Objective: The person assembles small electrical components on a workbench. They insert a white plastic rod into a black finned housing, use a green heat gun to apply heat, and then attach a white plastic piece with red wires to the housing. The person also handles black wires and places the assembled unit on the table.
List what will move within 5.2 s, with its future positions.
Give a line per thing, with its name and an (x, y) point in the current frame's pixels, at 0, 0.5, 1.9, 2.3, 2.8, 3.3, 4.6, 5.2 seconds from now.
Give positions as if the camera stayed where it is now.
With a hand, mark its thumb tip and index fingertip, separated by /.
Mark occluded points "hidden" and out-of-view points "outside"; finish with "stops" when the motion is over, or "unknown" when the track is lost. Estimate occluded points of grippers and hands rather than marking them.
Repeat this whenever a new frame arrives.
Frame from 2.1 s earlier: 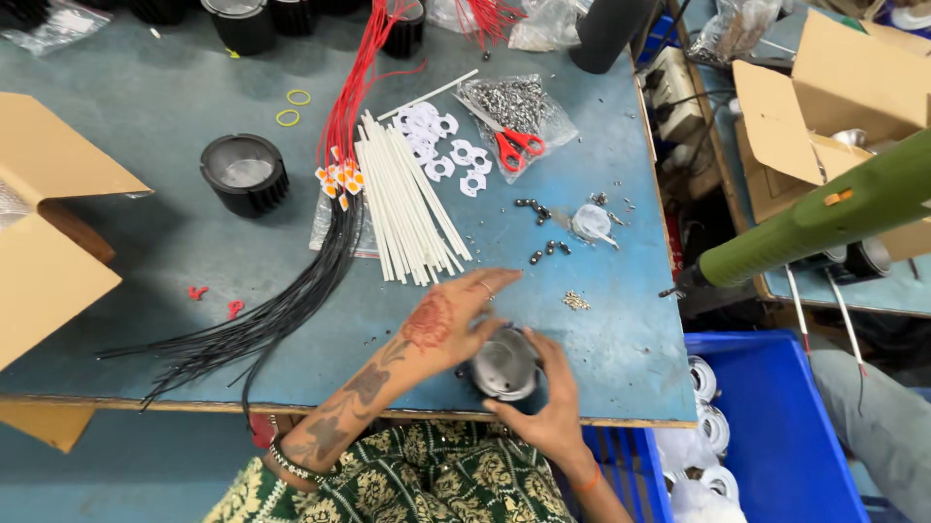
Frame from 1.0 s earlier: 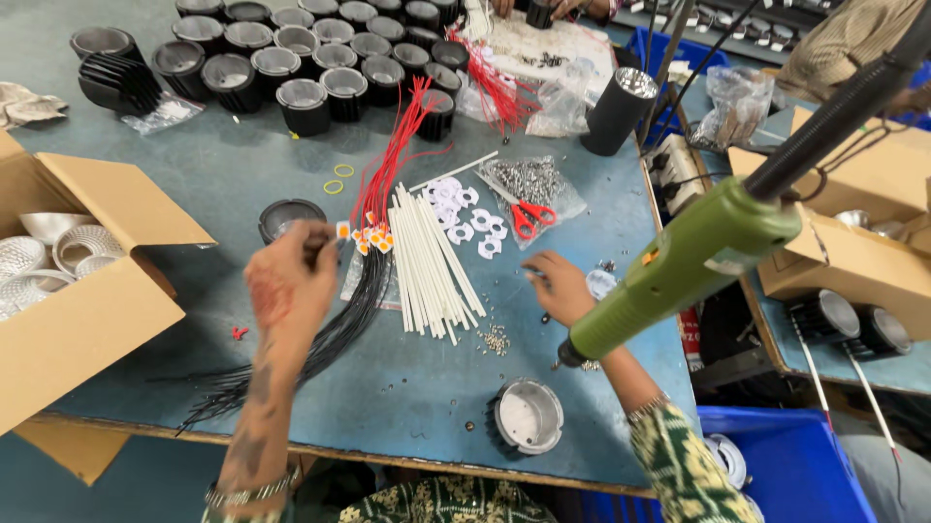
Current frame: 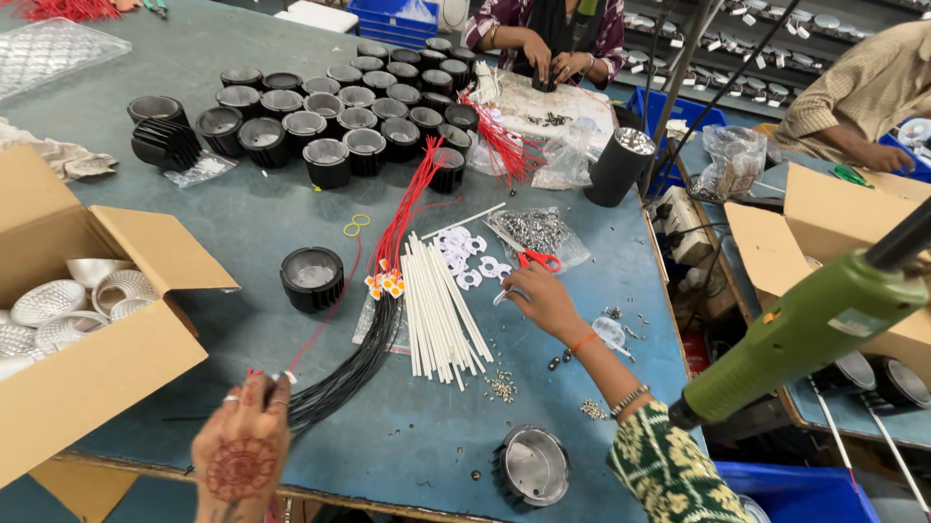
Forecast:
LED chip with red and black wires: (287, 379) (113, 427) hidden (474, 500) (502, 516) (513, 521) outside outside
white plastic LED holder: (502, 296) (554, 375) hidden (455, 495) (493, 503) outside outside outside
left hand: (272, 404)/(285, 379) (144, 436)/(164, 415) (537, 468)/(541, 464) (490, 489)/(494, 479) (479, 519)/(484, 492) outside/(494, 514) outside outside
right hand: (509, 296)/(506, 287) (571, 386)/(565, 369) (563, 489)/(544, 479) outside/(541, 514) (511, 514)/(518, 499) outside/(532, 505) outside outside

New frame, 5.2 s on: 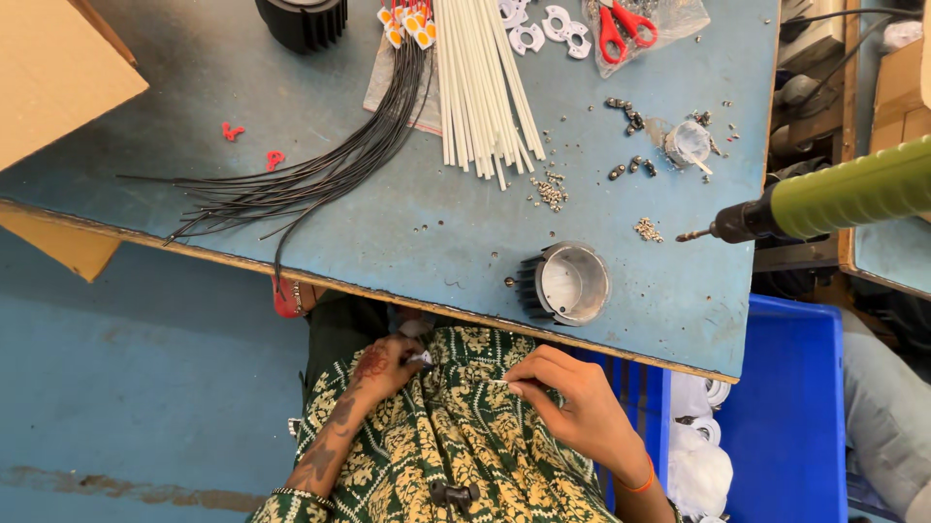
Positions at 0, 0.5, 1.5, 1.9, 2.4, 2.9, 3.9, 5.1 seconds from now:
LED chip with red and black wires: (502, 382) (533, 368) (530, 377) (520, 371) (534, 375) (555, 366) (539, 344) (524, 333)
white plastic LED holder: (420, 357) (374, 320) (528, 351) (519, 367) (534, 374) (555, 365) (537, 343) (521, 332)
left hand: (424, 365)/(419, 351) (368, 320)/(373, 311) (514, 368)/(524, 345) (499, 360)/(518, 344) (524, 365)/(539, 350) (533, 372)/(538, 356) (521, 350)/(527, 343) (503, 338)/(509, 330)
right hand: (515, 387)/(512, 377) (537, 372)/(536, 362) (541, 379)/(538, 373) (534, 374)/(543, 363) (544, 372)/(544, 348) (569, 366)/(575, 336) (706, 172)/(710, 163) (715, 156)/(712, 154)

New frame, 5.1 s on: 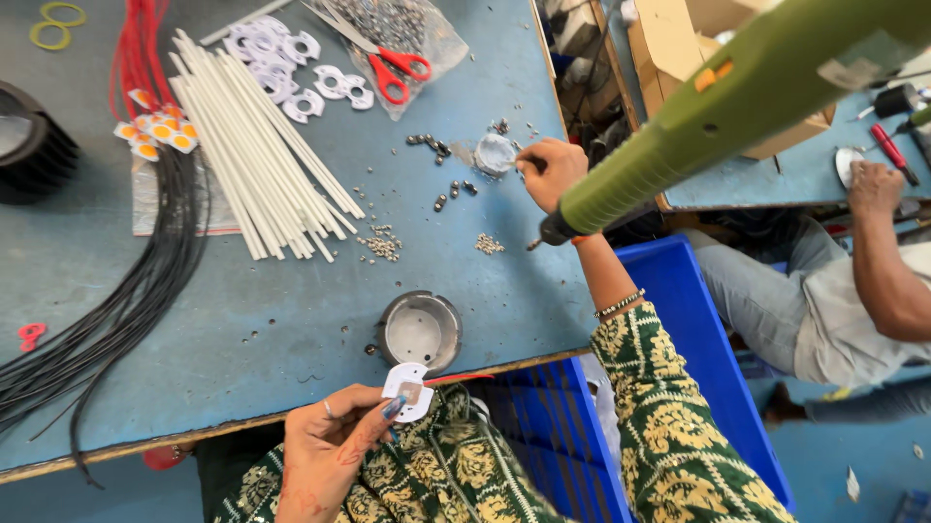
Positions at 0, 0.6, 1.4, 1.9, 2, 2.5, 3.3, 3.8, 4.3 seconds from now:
small paste applicator stick: (518, 166) (521, 157) (513, 171) (516, 158) (515, 160) (515, 160) (517, 153) (526, 174) (565, 182)
right hand: (523, 161)/(520, 160) (533, 157)/(530, 154) (518, 164)/(516, 160) (524, 157)/(519, 154) (523, 158)/(518, 155) (525, 157)/(521, 154) (535, 153)/(532, 149) (542, 176)/(543, 170) (586, 198)/(583, 192)

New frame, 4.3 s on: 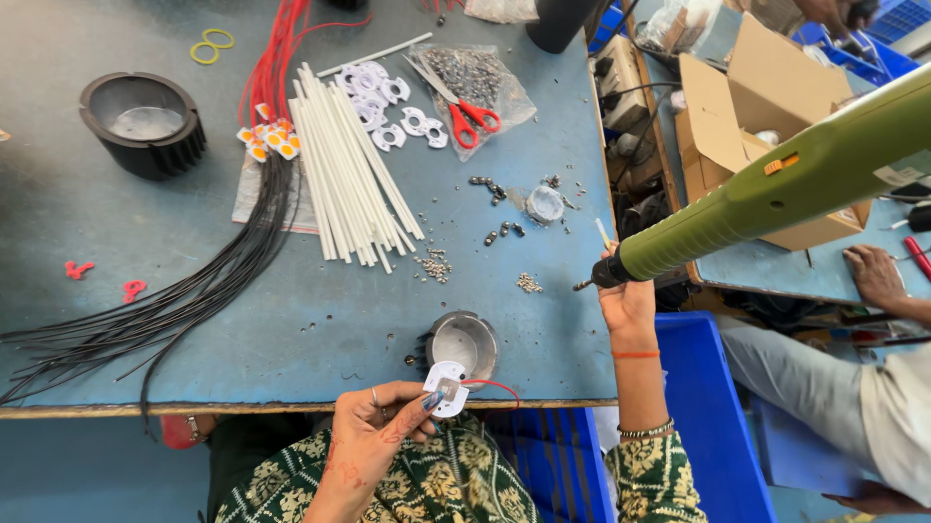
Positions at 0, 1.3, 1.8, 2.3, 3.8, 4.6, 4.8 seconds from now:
LED chip with red and black wires: (448, 389) (468, 390) (466, 389) (462, 389) (455, 393) (456, 389) (458, 385)
white plastic LED holder: (445, 389) (467, 390) (464, 389) (460, 389) (452, 393) (455, 389) (456, 385)
small paste applicator stick: (604, 234) (489, 389) (480, 401) (488, 396) hidden (565, 219) (566, 222)
left hand: (428, 400)/(436, 391) (453, 400)/(459, 394) (447, 398)/(456, 392) (445, 400)/(454, 389) (433, 408)/(442, 396) (437, 400)/(447, 388) (438, 399)/(448, 386)
right hand: (621, 251)/(618, 245) (512, 395)/(508, 387) (498, 420)/(495, 404) (513, 416)/(511, 402) (602, 245)/(604, 237) (575, 216)/(574, 214) (573, 211)/(570, 213)

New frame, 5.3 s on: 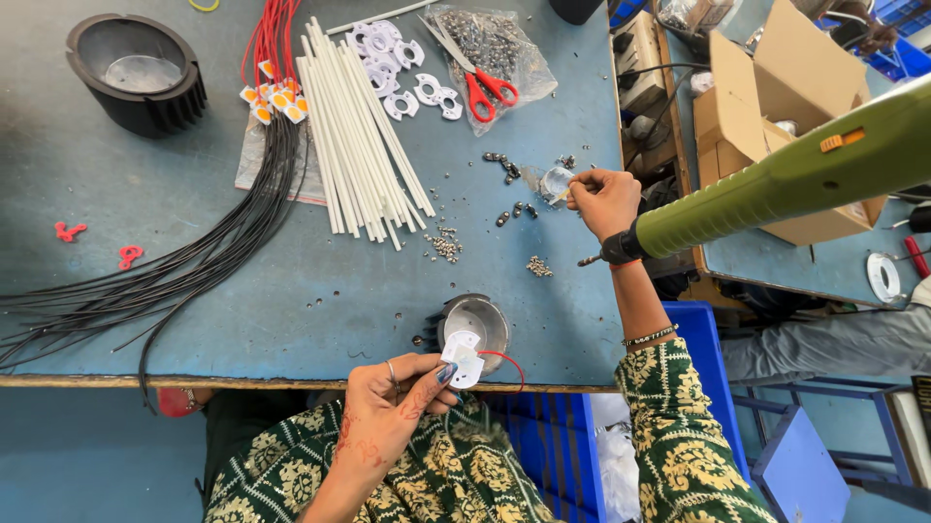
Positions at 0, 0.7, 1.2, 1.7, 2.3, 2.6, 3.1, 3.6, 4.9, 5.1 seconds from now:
small paste applicator stick: (569, 190) (577, 186) (562, 208) (569, 201) (576, 198) (579, 206) (546, 349) (482, 370) (600, 199) (583, 192)
right hand: (574, 182)/(571, 181) (583, 197)/(580, 188) (574, 235)/(564, 218) (582, 200)/(578, 197) (591, 196)/(587, 192) (597, 210)/(598, 205) (579, 361)/(577, 351) (504, 382)/(504, 375) (622, 218)/(621, 209) (597, 201)/(591, 195)

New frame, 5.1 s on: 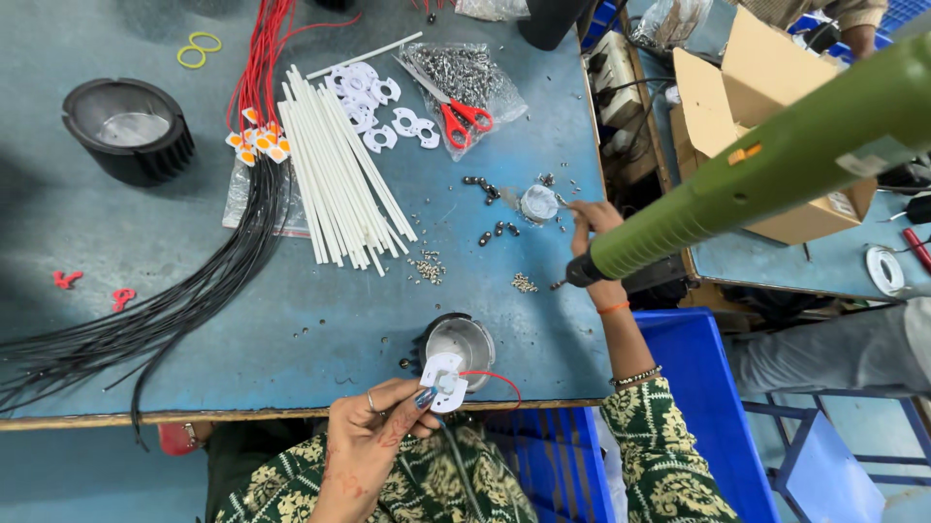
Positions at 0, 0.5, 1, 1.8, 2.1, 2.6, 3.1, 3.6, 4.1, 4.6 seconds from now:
LED chip with red and black wires: (447, 382) (441, 375) (421, 366) (451, 404) (459, 407) (487, 461) (456, 360) (455, 347) hidden hidden
white plastic LED holder: (444, 382) (438, 375) (420, 367) (450, 404) (458, 407) (490, 462) (457, 361) (455, 347) hidden hidden
left hand: (422, 398)/(432, 380) (417, 391)/(427, 376) (399, 383)/(408, 373) (425, 419)/(439, 404) (432, 421)/(445, 407) (440, 469)/(476, 457) (423, 372)/(434, 362) (429, 367)/(436, 357) (418, 391)/(427, 373) (409, 403)/(416, 389)
right hand: (576, 210)/(570, 204) (560, 298)/(558, 288) (472, 339)/(470, 316) (480, 400)/(469, 398) (482, 402)/(470, 402) (519, 443)/(507, 443) (495, 383)/(474, 359) (493, 345)/(474, 338) (494, 399)/(462, 373) (495, 396)/(461, 366)

